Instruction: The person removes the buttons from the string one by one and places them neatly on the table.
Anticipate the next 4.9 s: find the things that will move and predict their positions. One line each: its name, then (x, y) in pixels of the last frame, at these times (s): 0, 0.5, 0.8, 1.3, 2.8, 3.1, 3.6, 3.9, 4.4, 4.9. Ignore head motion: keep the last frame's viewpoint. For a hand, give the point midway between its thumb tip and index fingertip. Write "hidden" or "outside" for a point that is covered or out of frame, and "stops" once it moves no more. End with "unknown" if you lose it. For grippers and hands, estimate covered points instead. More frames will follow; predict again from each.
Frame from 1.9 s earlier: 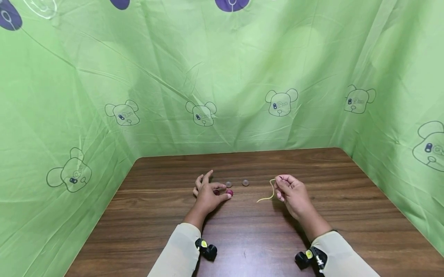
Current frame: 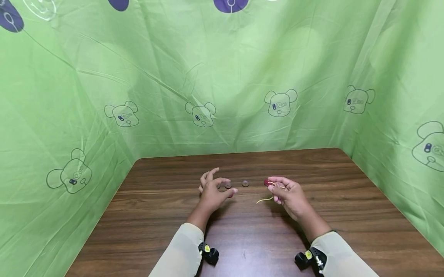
yellow string: (268, 199) (267, 199) (267, 199) (266, 199) (264, 193) (263, 183) (261, 182) (263, 181) stops
dark red button: (267, 182) (266, 184) (266, 184) (265, 185) (258, 183) (255, 183) (249, 183) (246, 182) (240, 183) (237, 184)
left hand: (232, 188) (249, 188) (256, 187) (261, 185) (260, 186) (256, 186) (250, 186) (248, 186) (242, 186) (237, 187)
right hand: (268, 185) (267, 185) (267, 185) (266, 186) (270, 186) (272, 183) (275, 180) (278, 178) (284, 177) (291, 175)

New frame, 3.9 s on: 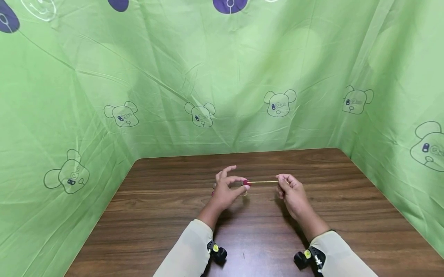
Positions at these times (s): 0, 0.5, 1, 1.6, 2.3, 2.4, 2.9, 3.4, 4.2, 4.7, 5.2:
yellow string: (262, 182) (263, 182) (265, 182) (268, 183) (274, 192) (274, 192) (274, 193) (275, 192) (274, 192) (271, 193) (268, 194)
dark red button: (246, 182) (239, 183) (236, 184) (235, 183) (241, 185) (242, 187) (245, 193) stops
left hand: (247, 186) (241, 186) (236, 188) (234, 187) (241, 190) (242, 190) (244, 195) (245, 196) (245, 195) (246, 195) (250, 190)
right hand: (277, 178) (284, 177) (290, 175) (294, 175) (294, 175) (294, 175) (292, 175) (289, 175) (285, 174) (279, 177) (272, 182)

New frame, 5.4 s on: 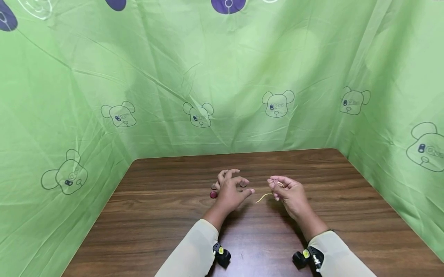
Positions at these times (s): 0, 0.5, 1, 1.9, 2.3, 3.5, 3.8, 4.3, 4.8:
yellow string: (266, 195) (264, 195) (263, 196) (267, 187) (267, 187) (255, 186) (252, 185) (249, 186) (245, 187)
light pink button: (271, 182) (267, 182) (265, 184) (262, 188) (261, 188) (243, 188) (239, 188) (234, 187) (229, 186)
left hand: (250, 190) (252, 188) (259, 186) (261, 189) (262, 190) (244, 189) (240, 190) (235, 189) (230, 188)

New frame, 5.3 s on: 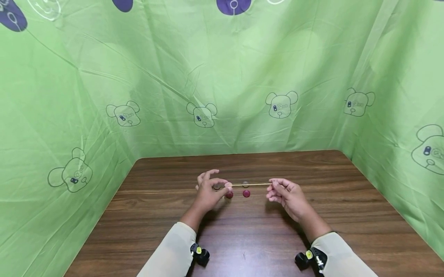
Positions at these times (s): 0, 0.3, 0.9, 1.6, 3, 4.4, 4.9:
yellow string: (249, 185) (251, 184) (250, 185) (251, 188) (263, 200) stops
light pink button: (228, 186) (226, 186) (222, 186) (215, 188) (216, 204) stops
left hand: (228, 188) (225, 188) (222, 189) (214, 191) (214, 208) (214, 207) (212, 198)
right hand: (271, 184) (275, 181) stops

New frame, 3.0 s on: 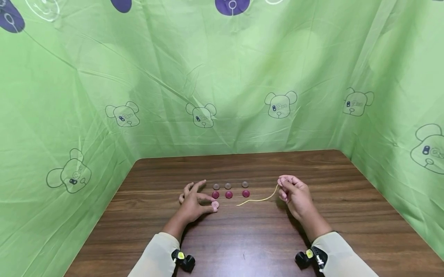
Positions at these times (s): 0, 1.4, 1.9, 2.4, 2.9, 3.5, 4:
light pink button: hidden hidden (278, 182) (275, 184) (271, 185) (267, 183) (267, 185)
left hand: (214, 208) (214, 207) (211, 198) (226, 193) (240, 190) (254, 188) (261, 187)
right hand: (280, 180) (279, 180) (278, 182) (275, 184) (271, 184) (267, 186) (266, 187)

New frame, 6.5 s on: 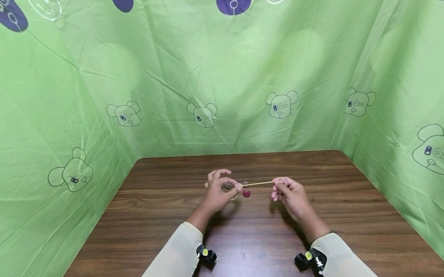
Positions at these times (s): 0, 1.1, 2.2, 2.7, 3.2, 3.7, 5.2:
yellow string: (256, 184) (265, 182) (269, 194) stops
light pink button: (239, 187) (233, 189) (231, 198) (229, 203) stops
left hand: (238, 189) (233, 192) (231, 201) (229, 206) (228, 207) (228, 207) (227, 202)
right hand: (274, 183) (295, 176) (288, 178) (287, 179) (287, 179) (286, 179) (274, 189)

